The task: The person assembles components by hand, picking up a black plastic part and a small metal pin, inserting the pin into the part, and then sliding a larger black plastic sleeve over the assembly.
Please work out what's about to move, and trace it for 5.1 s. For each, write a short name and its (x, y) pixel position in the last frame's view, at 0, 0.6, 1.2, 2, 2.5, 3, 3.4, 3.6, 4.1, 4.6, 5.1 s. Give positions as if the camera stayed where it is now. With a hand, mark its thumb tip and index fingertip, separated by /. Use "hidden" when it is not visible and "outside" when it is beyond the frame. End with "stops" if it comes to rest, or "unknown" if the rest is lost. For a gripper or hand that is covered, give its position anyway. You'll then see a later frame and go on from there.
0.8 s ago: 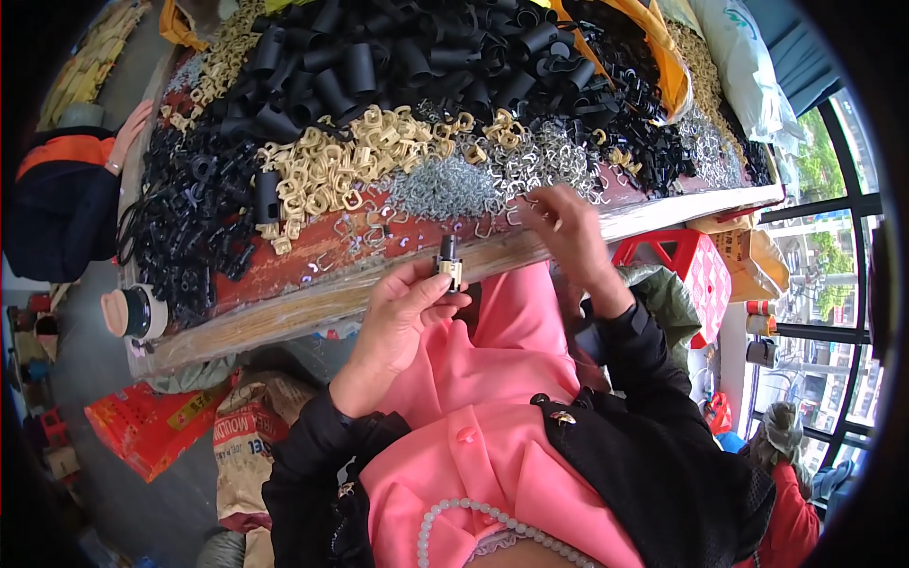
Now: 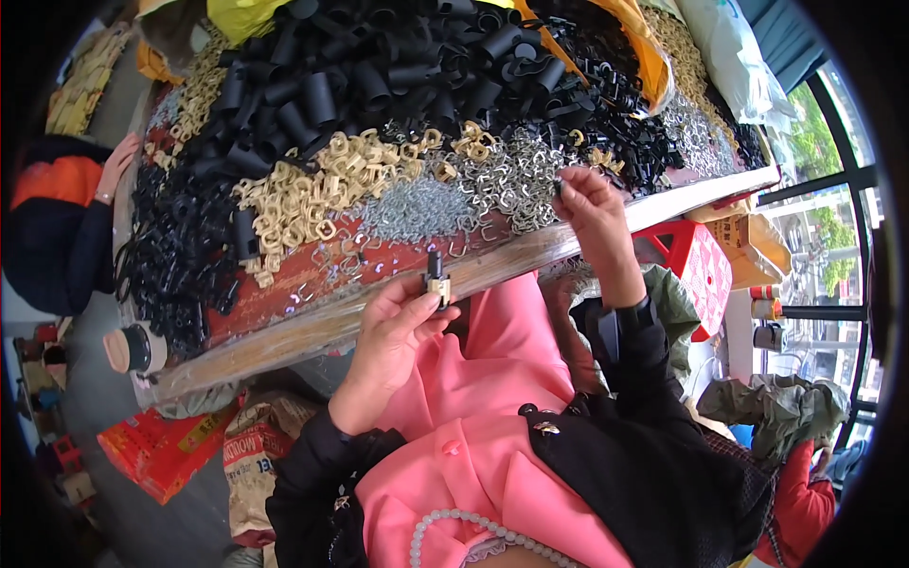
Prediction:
black plastic part with beige clip: (436, 280) (445, 279) (454, 261) (428, 276) (450, 238) (458, 280) (461, 325) hidden hidden hidden hidden
small metal pin: (558, 189) (456, 296) hidden hidden hidden hidden hidden hidden hidden hidden hidden
black plastic cylindrical sleeve: hidden hidden hidden (554, 109) (546, 212) (510, 269) (493, 328) (495, 324) (557, 322) (593, 329) (493, 368)
left hand: (429, 295)/(436, 282) (441, 300)/(451, 277) (439, 270)/(455, 268) (412, 282)/(417, 264) (439, 244)/(442, 237) (445, 283)/(451, 267) (470, 327)/(475, 310) (474, 319)/(480, 303) (482, 322)/(482, 291) (352, 258)/(355, 234) (483, 327)/(493, 248)
right hand: (566, 186)/(562, 175) (462, 303)/(459, 290) (530, 180)/(532, 161) (550, 118)/(555, 85) (565, 184)/(533, 183) (523, 252)/(504, 248) (497, 305)/(484, 294) (502, 327)/(474, 291) (550, 355)/(538, 292) (611, 306)/(589, 298) (490, 406)/(466, 340)

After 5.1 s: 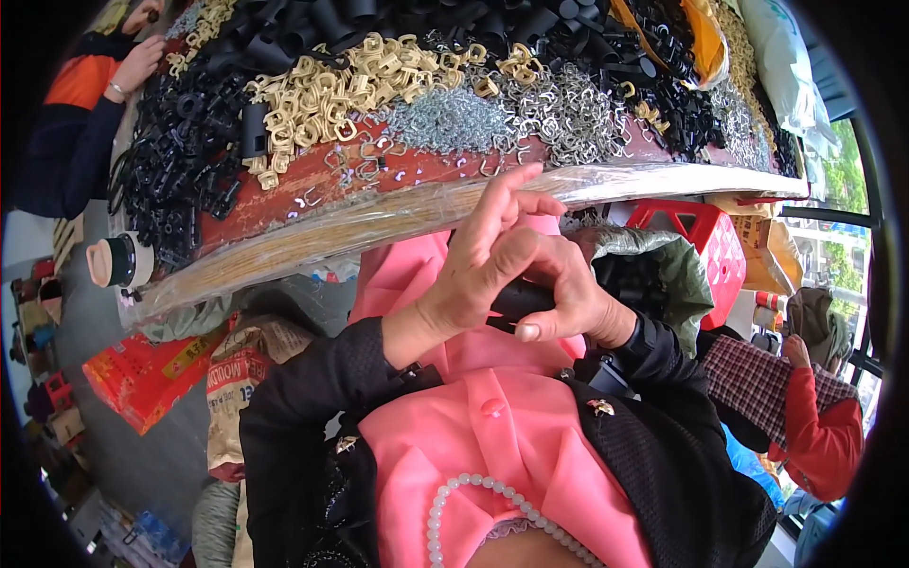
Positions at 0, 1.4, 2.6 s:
left hand: (531, 242)/(538, 168) (423, 228)/(422, 220) (242, 199)/(235, 197)
right hand: (516, 343)/(494, 266) (442, 226)/(436, 238) (481, 194)/(485, 201)

